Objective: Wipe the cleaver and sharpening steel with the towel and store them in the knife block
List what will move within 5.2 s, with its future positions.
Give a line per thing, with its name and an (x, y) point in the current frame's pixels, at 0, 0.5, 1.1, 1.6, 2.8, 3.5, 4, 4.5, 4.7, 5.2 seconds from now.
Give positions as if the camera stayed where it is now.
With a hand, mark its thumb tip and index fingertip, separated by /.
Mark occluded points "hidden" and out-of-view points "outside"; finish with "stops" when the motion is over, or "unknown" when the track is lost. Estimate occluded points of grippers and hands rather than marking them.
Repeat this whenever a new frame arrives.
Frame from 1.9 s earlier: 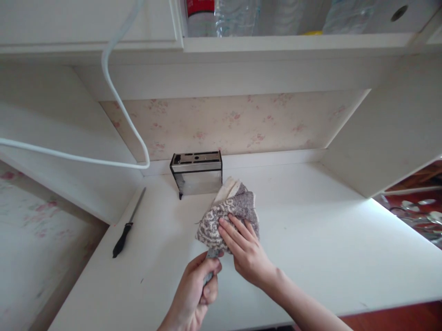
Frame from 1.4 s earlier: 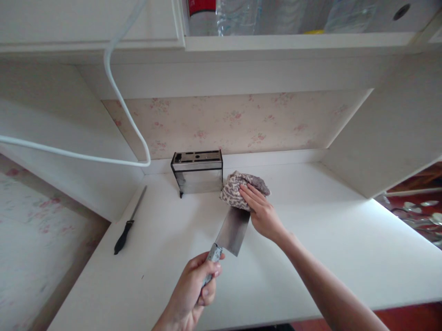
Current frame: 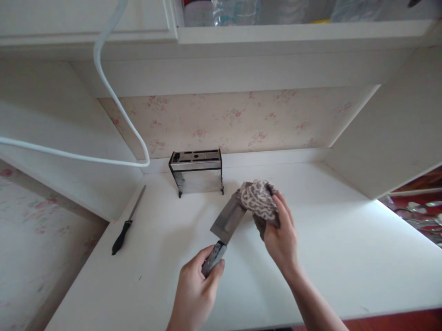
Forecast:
steel cleaver with grey marbled handle: (227, 226) (218, 215) (225, 201) (229, 208) (238, 217) (236, 238) (235, 240) (224, 234) stops
grey-brown patterned towel: (260, 202) (258, 238) (219, 266) (238, 283) (259, 273) (265, 220) (277, 201) (297, 216) (298, 221) (294, 233)
left hand: (222, 260)/(222, 252) (214, 245)/(220, 242) (207, 246)/(211, 237) (210, 244)/(219, 240) (220, 244)/(229, 265) (229, 257)/(226, 282) (218, 262)/(218, 287) (212, 257)/(216, 275) (212, 255)/(217, 271) (214, 253)/(217, 268)
right hand: (273, 220)/(271, 196) (257, 256)/(268, 232) (230, 303)/(226, 274) (250, 295)/(245, 265) (267, 274)/(255, 252) (271, 248)/(259, 226) (285, 219)/(275, 195) (305, 221)/(315, 203) (306, 221)/(311, 212) (306, 229)/(304, 225)

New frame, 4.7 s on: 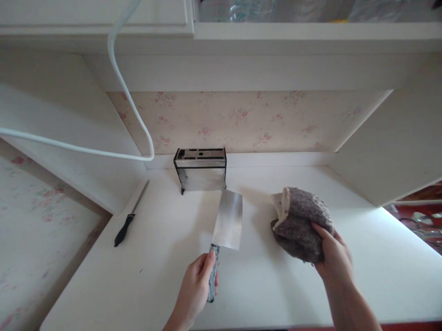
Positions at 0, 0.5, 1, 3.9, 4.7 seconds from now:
sharpening steel with black handle: (132, 212) (132, 212) (132, 212) (124, 219) (137, 236)
grey-brown patterned towel: (302, 224) (296, 236) (293, 237) hidden (288, 257)
left hand: (214, 252)/(218, 269) (215, 251)/(218, 266) (215, 250)/(219, 266) (132, 224)/(123, 220) (141, 248)/(139, 247)
right hand: (309, 225)/(315, 215) (309, 233)/(307, 229) (306, 234)/(301, 231) unknown

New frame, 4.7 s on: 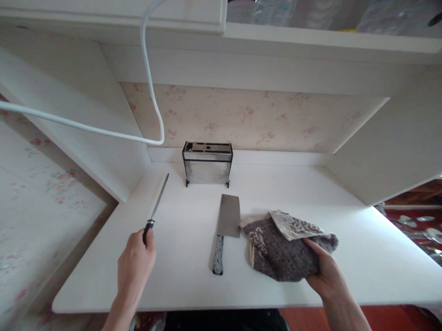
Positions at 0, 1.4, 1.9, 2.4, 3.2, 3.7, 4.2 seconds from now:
sharpening steel with black handle: (153, 217) (255, 246) (254, 248) (250, 243) (267, 238) (284, 250) (273, 251)
grey-brown patterned towel: (287, 246) (275, 237) (275, 236) (279, 236) (287, 243) (279, 238) (271, 232)
left hand: (151, 231)/(148, 231) (254, 261)/(252, 269) (253, 263)/(251, 270) (252, 259)/(250, 266) (268, 256)/(267, 269) (277, 268)/(275, 281) (272, 266)/(271, 280)
right hand: (300, 241)/(299, 236) (292, 230)/(299, 224) (302, 228)/(302, 228) (323, 258)/(324, 253) (311, 277)/(298, 240) unknown

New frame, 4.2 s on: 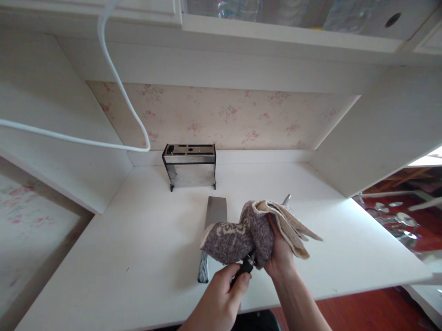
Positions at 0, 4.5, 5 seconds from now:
sharpening steel with black handle: (251, 257) (235, 256) (244, 230)
grey-brown patterned towel: (254, 234) (300, 208) (274, 227)
left hand: (251, 273)/(252, 286) (224, 277)/(221, 278) (232, 251)/(237, 247)
right hand: (266, 216)/(261, 209) (319, 201)/(300, 192) (278, 218)/(267, 215)

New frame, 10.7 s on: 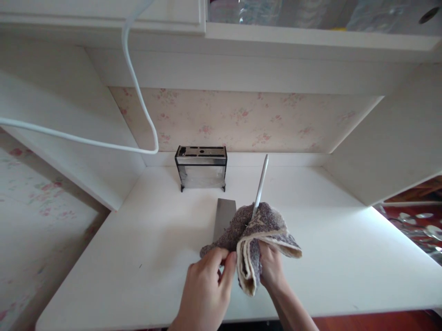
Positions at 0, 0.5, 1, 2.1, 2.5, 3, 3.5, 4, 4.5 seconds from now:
sharpening steel with black handle: (256, 208) (250, 219) (255, 230) (208, 245) (196, 249) (195, 243) (201, 241) (199, 243) (185, 240)
grey-brown patterned towel: (257, 239) (256, 241) (263, 239) (323, 207) (301, 225) (269, 234) (286, 246) stops
left hand: (234, 261)/(233, 269) (246, 259)/(251, 250) (248, 258)/(259, 259) unknown
right hand: (252, 236)/(251, 237) (257, 240)/(252, 242) (262, 231)/(257, 243) (338, 195)/(332, 191) (299, 210)/(297, 211) (270, 221)/(268, 222) (296, 230)/(305, 229) (255, 251)/(251, 239) (211, 276)/(209, 244)

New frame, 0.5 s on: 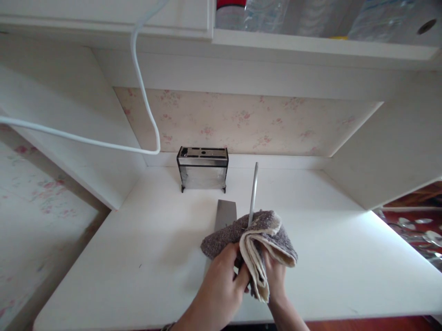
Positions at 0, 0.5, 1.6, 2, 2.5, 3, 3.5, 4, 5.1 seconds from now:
steel cleaver with grey marbled handle: (224, 216) (224, 216) (224, 216) (224, 216) (224, 216) (224, 216) (224, 216) (224, 216) (253, 210)
sharpening steel with black handle: (251, 221) (257, 231) (209, 246) (197, 249) (196, 244) (201, 242) (200, 244) (186, 241) (185, 240)
grey-brown patterned towel: (257, 243) (265, 240) (323, 209) (301, 227) (269, 236) (286, 248) (285, 245) stops
left hand: (247, 261)/(251, 251) (249, 259)/(259, 261) unknown
right hand: (257, 242)/(252, 244) (263, 233)/(258, 244) (337, 198)/(332, 194) (299, 212)/(297, 213) (270, 223)/(268, 224) (296, 232)/(305, 232) (255, 252)/(251, 240) (211, 277)/(209, 246) (265, 228)/(267, 223)

